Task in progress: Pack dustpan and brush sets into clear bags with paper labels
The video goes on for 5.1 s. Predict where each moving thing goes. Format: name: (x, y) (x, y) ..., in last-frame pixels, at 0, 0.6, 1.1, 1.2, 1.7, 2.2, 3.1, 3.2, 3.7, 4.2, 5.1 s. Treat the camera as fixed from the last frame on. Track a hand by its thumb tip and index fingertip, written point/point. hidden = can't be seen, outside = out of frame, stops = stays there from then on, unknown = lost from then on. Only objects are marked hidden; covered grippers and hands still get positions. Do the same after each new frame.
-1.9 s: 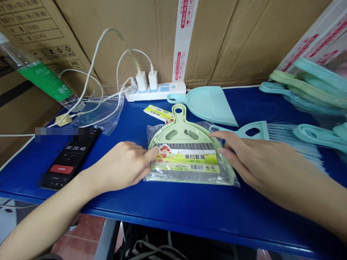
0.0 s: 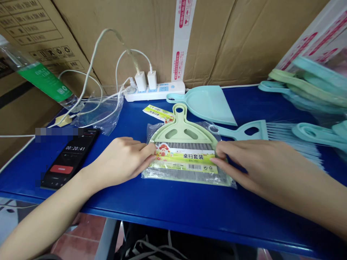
left hand: (156, 154)/(146, 158) (150, 149)/(139, 155) stops
right hand: (217, 153)/(225, 165) (215, 152)/(234, 164) (213, 152)/(233, 164) (212, 153)/(232, 164) (214, 155)/(233, 163) stops

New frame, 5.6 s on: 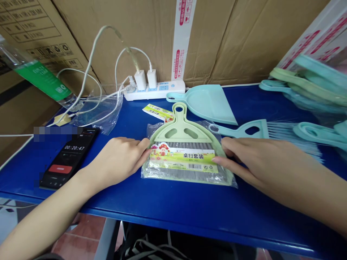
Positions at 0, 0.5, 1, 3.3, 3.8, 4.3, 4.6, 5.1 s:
green dustpan and brush set in clear bag: (188, 150) (188, 150) (195, 147) hidden hidden outside outside hidden
left hand: (150, 149)/(139, 157) (151, 149)/(139, 156) (153, 153)/(141, 160) (154, 159)/(146, 169) (153, 160)/(144, 168) (153, 160)/(143, 168) (152, 158)/(143, 165) (150, 150)/(153, 152)
right hand: (214, 159)/(230, 164) (215, 150)/(236, 166) unknown

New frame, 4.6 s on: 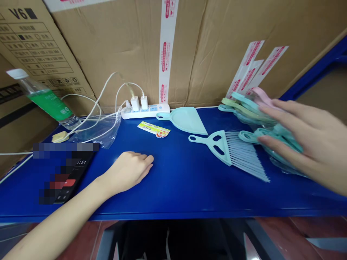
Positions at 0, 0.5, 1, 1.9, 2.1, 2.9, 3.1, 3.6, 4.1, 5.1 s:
green dustpan and brush set in clear bag: (323, 137) (310, 128) hidden hidden hidden hidden hidden hidden hidden hidden
light blue dustpan: (187, 120) (187, 120) (187, 120) (185, 142) (182, 155) (177, 169) (176, 169) (177, 168) (170, 159) (171, 156)
light blue hand brush: (227, 149) (227, 149) (231, 162) (203, 157) (191, 156) (157, 152) (152, 150) (143, 144) (156, 142) (160, 144)
left hand: (150, 164)/(143, 171) (148, 157)/(150, 159) (170, 141)/(173, 139) (179, 157)/(177, 165) (177, 173)/(172, 181) (180, 195)/(175, 202) (180, 194)/(176, 202) (181, 202)/(180, 204) (169, 175)/(167, 184) (155, 151)/(146, 162)
right hand: (262, 136)/(252, 106) (197, 141)/(196, 136) (206, 143)/(194, 140) (201, 137)/(190, 130) unknown

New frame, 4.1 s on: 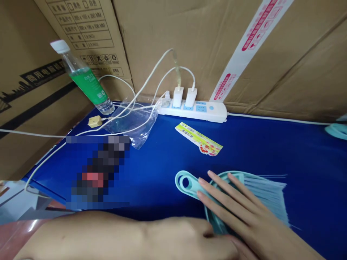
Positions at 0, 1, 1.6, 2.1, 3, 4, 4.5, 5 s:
light blue dustpan: (236, 211) (238, 206) (256, 228) (260, 235) (258, 235) (256, 234) (249, 231) (239, 226)
light blue hand brush: (241, 204) (241, 206) (247, 223) (250, 228) (248, 228) (246, 227) (242, 225) (230, 218)
left hand: (236, 248)/(221, 246) (203, 179)/(189, 193) (203, 181)/(192, 195) (203, 181)/(190, 196) (203, 183)/(189, 195) (194, 185)/(187, 195) (185, 183)/(183, 193) (178, 183)/(180, 189)
right hand: (220, 225)/(197, 193) (215, 248)/(203, 188) (218, 250)/(197, 189) (217, 242)/(192, 189) (216, 234)/(194, 188) (213, 234)/(194, 188) (213, 236)/(194, 188) (222, 243)/(212, 187)

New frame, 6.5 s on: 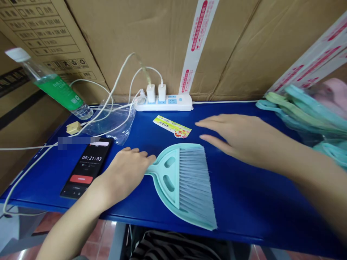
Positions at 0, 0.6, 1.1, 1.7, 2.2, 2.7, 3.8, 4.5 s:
light blue dustpan: (180, 183) (181, 184) (194, 172) (193, 172) (193, 173) (195, 173) (203, 153) (217, 140)
light blue hand brush: (180, 179) (180, 179) (193, 170) (193, 170) (193, 171) (195, 171) (200, 150) (212, 136)
yellow-green paper label: (172, 126) (174, 123) (219, 142) (216, 163) (210, 169) (211, 171) (224, 151) (238, 137)
clear plastic bag: (113, 123) (113, 123) (113, 123) (113, 123) (113, 123) (113, 123) (113, 120) (135, 117)
left hand: (141, 165)/(148, 169) (143, 163)/(147, 169) (153, 160)/(156, 170) (156, 158)/(159, 168) (157, 159)/(159, 168) (171, 156)/(160, 167) (145, 132)/(145, 132) (149, 144)/(148, 142)
right hand: (201, 135)/(193, 127) (189, 129)/(184, 134) (239, 157)/(220, 157) (232, 198)/(209, 184) (207, 189)/(198, 150) (207, 189)/(198, 150) (225, 143)/(231, 119) (238, 128)/(247, 111)

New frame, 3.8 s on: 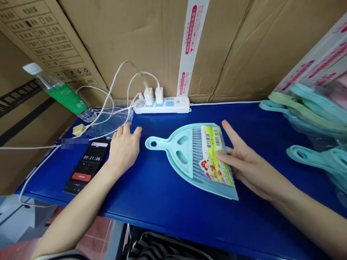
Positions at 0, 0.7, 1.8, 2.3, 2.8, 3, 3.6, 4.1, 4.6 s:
light blue dustpan: (195, 156) (210, 143) hidden (215, 151) (213, 154) (203, 158) (194, 161) (193, 163) (184, 162)
light blue hand brush: (192, 153) (206, 139) hidden (208, 149) (205, 151) (196, 155) (189, 158) (187, 159) (181, 159)
yellow-green paper label: (215, 155) (230, 141) hidden (229, 146) (227, 151) (219, 154) (211, 158) (208, 161) (200, 160)
clear plastic bag: (111, 123) (132, 120) (155, 147) (156, 149) (163, 155) (165, 157) (167, 165) stops
left hand: (138, 135)/(141, 135) (143, 147)/(144, 144) (156, 158)/(162, 162) (166, 162)/(168, 166) (172, 172)/(170, 174) (173, 172)/(172, 174) (136, 143)/(136, 150) (146, 149)/(147, 150) (137, 148)/(138, 149)
right hand: (215, 147)/(225, 122) (228, 132)/(244, 113) unknown

